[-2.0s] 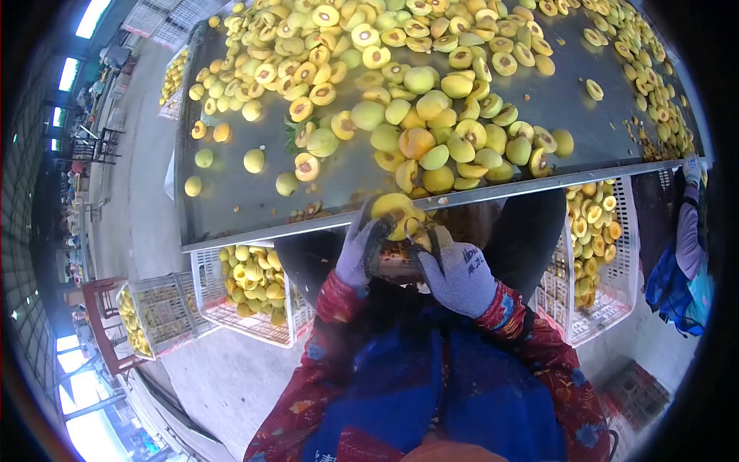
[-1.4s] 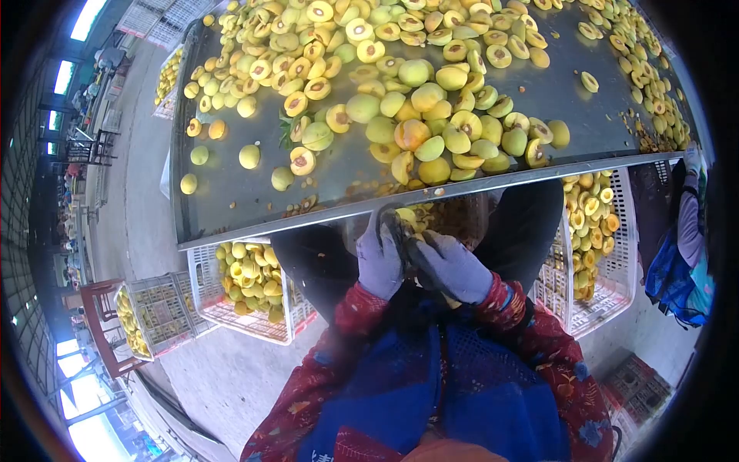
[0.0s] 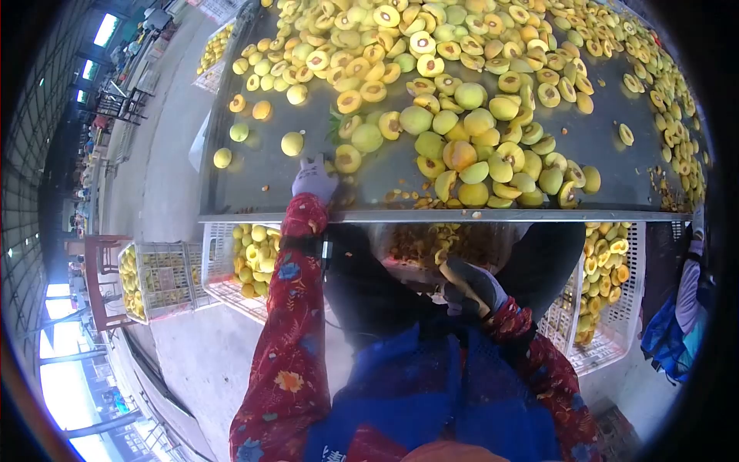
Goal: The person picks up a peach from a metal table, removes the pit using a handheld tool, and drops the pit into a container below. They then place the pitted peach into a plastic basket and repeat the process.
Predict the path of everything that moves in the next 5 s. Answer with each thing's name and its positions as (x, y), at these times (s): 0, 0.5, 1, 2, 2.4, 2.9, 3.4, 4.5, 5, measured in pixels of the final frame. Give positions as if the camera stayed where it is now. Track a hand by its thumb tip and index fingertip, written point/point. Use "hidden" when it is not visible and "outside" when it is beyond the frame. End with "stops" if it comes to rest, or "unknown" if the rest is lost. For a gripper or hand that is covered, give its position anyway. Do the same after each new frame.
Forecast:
wooden-handled pitting tool: (457, 283) (434, 257) (449, 292) (460, 263) (441, 255) (455, 286) (467, 267) (448, 203) (451, 222)
yellow-green peach half: (327, 167) (404, 232) (433, 239) hidden hidden hidden hidden hidden hidden
yellow peach half with red center: (348, 158) (348, 158) (348, 158) (363, 171) (422, 236) (441, 237) (293, 240) hidden hidden
pale green peach: (367, 137) (367, 137) (367, 137) (367, 137) (367, 137) (367, 137) (367, 137) (418, 198) (393, 217)
left hand: (331, 175)/(316, 158) (371, 209)/(405, 208) (410, 236)/(418, 220) (369, 173)/(359, 161) (399, 219)/(410, 215) (423, 233)/(428, 220) (307, 235)/(285, 227) (404, 204)/(405, 187) (386, 228)/(379, 200)
right hand: (456, 260)/(449, 276) (438, 281)/(435, 261) (438, 275)/(430, 282) (452, 271)/(450, 263) (438, 276)/(441, 260) (444, 267)/(439, 277) (469, 248)/(450, 263) (427, 214)/(428, 198) (437, 199)/(433, 194)

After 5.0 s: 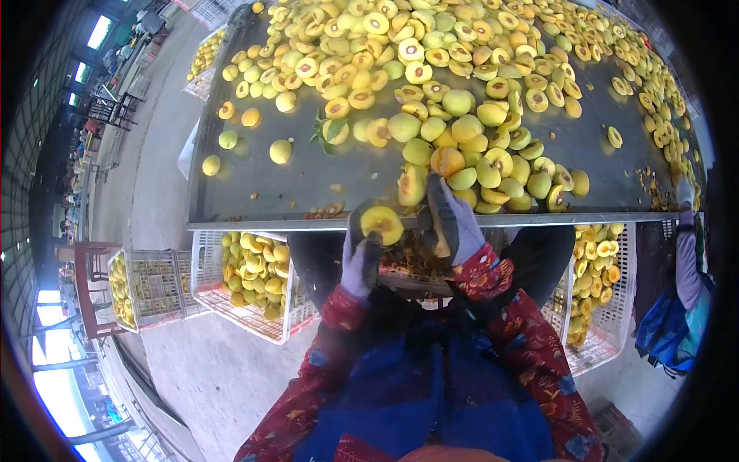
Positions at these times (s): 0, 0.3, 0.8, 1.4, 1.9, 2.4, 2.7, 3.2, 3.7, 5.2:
wooden-handled pitting tool: (439, 229) (417, 247) (418, 265) (450, 277) (456, 289) (458, 243) (461, 252) (442, 265) (442, 265) (458, 297)
pale green peach: (381, 224) (389, 232) (407, 248) (340, 257) hidden hidden hidden hidden hidden hidden
yellow peach half: (411, 185) (381, 198) (381, 198) (381, 198) (393, 194) (429, 228) (424, 226) (435, 245) (442, 245) (450, 262)
left hand: (375, 236)/(367, 208) (364, 233)/(378, 214) (380, 239)/(390, 225) (323, 246)/(321, 240) (391, 194)/(381, 178) (421, 239)/(415, 214) (419, 236)/(410, 209) (409, 242)/(415, 223) (420, 243)/(423, 229) (431, 259)/(438, 240)
right hand: (425, 206)/(421, 201) (417, 263)/(421, 246) (414, 287)/(419, 271) (450, 256)/(437, 285) (446, 268)/(440, 280) (442, 244)/(447, 237) (445, 258)/(447, 246) (437, 294)/(436, 273) (438, 285)/(439, 267) (456, 271)/(444, 292)

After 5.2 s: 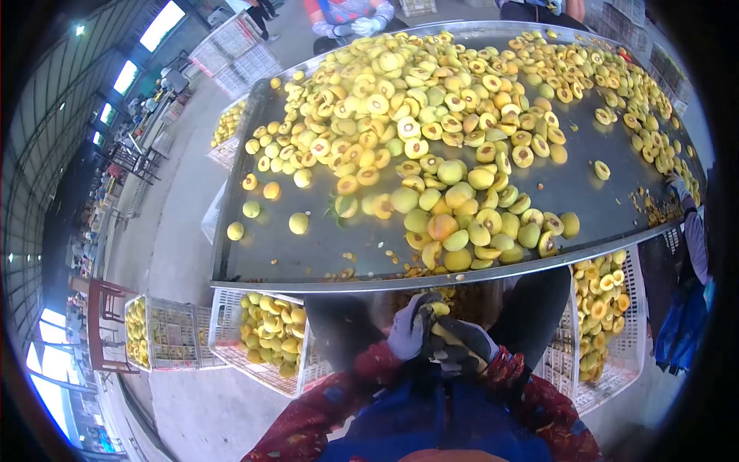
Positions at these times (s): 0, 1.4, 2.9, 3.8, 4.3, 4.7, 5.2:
wooden-handled pitting tool: (450, 340) (456, 332) (443, 329) (466, 302) (440, 308) (438, 310) (445, 309)
yellow peach half: (418, 239) (418, 239) (423, 307) hidden hidden hidden hidden
yellow peach half: (432, 255) (432, 255) (432, 255) (422, 253) (432, 291) (432, 292) (438, 298)
left hand: (426, 310)/(433, 294) (333, 288)/(317, 277) (404, 299)/(413, 289) (426, 258)/(422, 242) (416, 293)/(413, 280) (408, 291)/(414, 282) (423, 293)/(426, 283)
right hand: (448, 318)/(437, 336) (454, 316)/(446, 329) (443, 311)/(431, 337) (465, 321)/(463, 306) (442, 329)/(440, 312) (437, 334)/(437, 315) (444, 323)/(444, 313)

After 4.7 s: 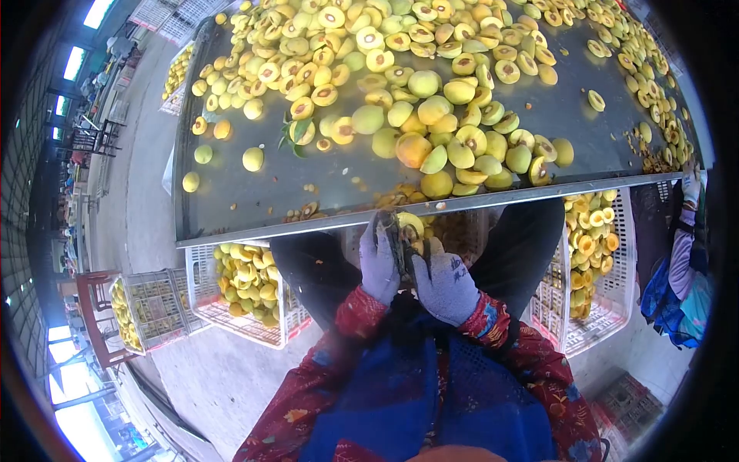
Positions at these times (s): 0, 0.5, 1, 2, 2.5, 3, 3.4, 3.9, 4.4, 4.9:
wooden-handled pitting tool: (418, 248) (426, 246) (421, 255) (430, 289) (447, 273) (449, 280) (415, 245) (408, 256) (427, 284) (439, 272)
yellow peach half: (409, 226) (414, 239) (384, 242) (413, 238) (263, 254) hidden hidden hidden hidden hidden
yellow-green peach half: (386, 143) (386, 143) (386, 143) (386, 143) (386, 143) (382, 157) (381, 209) (396, 236) (408, 244) hidden
left hand: (381, 226)/(388, 214) (399, 228)/(401, 215) (392, 238)/(390, 213) (394, 239)/(402, 221) (278, 253)/(261, 246) (384, 170)/(373, 137) (352, 193)/(378, 193) (364, 231)/(376, 225) (389, 236)/(394, 221) (299, 173)/(274, 168)
right hand: (419, 278)/(418, 254) (427, 263)/(425, 250) (426, 282)/(420, 258) (420, 260)/(411, 282) (443, 248)/(431, 273) (441, 258)/(438, 277) (420, 268)/(420, 250) (410, 282)/(414, 259) (419, 258)/(411, 291) (435, 249)/(428, 268)

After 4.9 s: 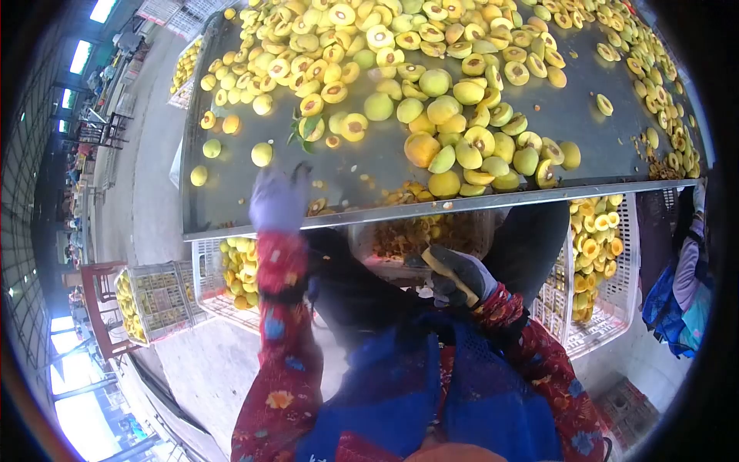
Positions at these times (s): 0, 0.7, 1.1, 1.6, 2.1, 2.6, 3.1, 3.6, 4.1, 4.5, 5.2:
wooden-handled pitting tool: (445, 271) (448, 264) (450, 307) (456, 326) (442, 310) (445, 288) (461, 299) (431, 279) (440, 309) (461, 278) (441, 264)
yellow peach half with red center: (353, 127) (428, 247) (441, 280) (435, 277) (429, 273) (255, 265) hidden hidden hidden hidden hidden
orange-blushed peach half: (421, 149) (421, 149) (421, 149) (421, 149) (421, 149) (421, 149) (397, 150) (421, 260) (430, 259) (275, 261) hidden
pale green peach half: (338, 122) (338, 122) (338, 122) (338, 122) (338, 122) (338, 122) (338, 122) (338, 122) (338, 122) (338, 122) (388, 207)
left hand: (308, 170)/(283, 164) (418, 236)/(427, 220) (422, 285)/(418, 260) (434, 269)/(428, 253) (415, 273)/(428, 259) (267, 266)/(242, 260) (403, 159)/(395, 144) (397, 258)/(416, 249) (407, 261)/(421, 247) (289, 264)/(263, 254) (391, 222)/(383, 191)
right hand: (441, 248)/(433, 267) (444, 288)/(454, 259) (445, 328)/(449, 304) (440, 311)/(435, 295) (441, 291)/(432, 309) (447, 268)/(431, 281) (460, 277)/(447, 290) (430, 300)/(440, 278) (439, 283)/(423, 307) (464, 255)/(447, 276) (439, 277)/(436, 270)

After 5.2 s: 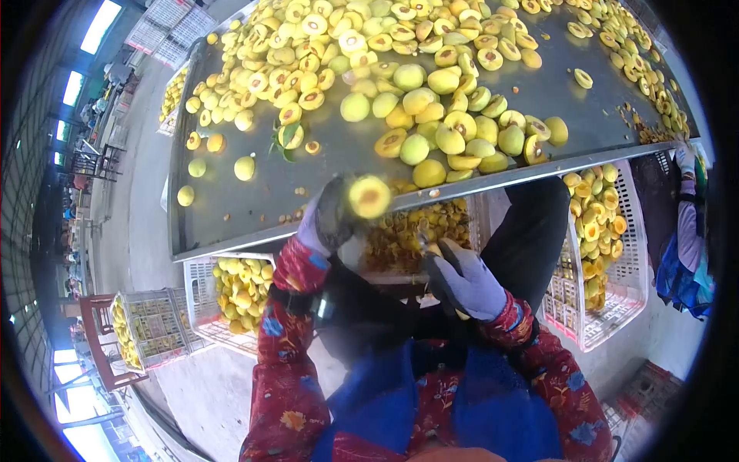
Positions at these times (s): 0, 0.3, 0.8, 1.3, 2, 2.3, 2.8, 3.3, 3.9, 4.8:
wooden-handled pitting tool: (433, 253) (414, 265) (425, 289) (446, 267) (446, 230) (435, 238) (430, 236) (436, 267) (442, 284) (433, 258)
pale green peach half: (368, 196) (395, 247) (405, 250) hidden hidden hidden hidden hidden hidden hidden
golden peach half: (390, 143) (390, 143) (390, 143) (390, 143) (401, 199) (413, 224) (415, 219) (416, 228) (414, 232) (412, 237)
left hand: (373, 214)/(362, 182) (362, 226)/(394, 230) (379, 249)/(385, 236) (300, 204)/(283, 203) (392, 187)/(397, 179) (386, 209)/(401, 204) (386, 211)/(393, 201) (394, 219)/(395, 215) (413, 232)/(404, 221) (397, 235)/(405, 219)
right hand: (432, 267)/(429, 262) (416, 291)/(410, 272) (425, 271)/(409, 297) (437, 243)/(429, 264) (447, 247)/(453, 224) (436, 259)/(444, 237) (426, 252)/(436, 242) (426, 270)/(422, 262) (431, 275)/(425, 260) (433, 284)/(433, 264)

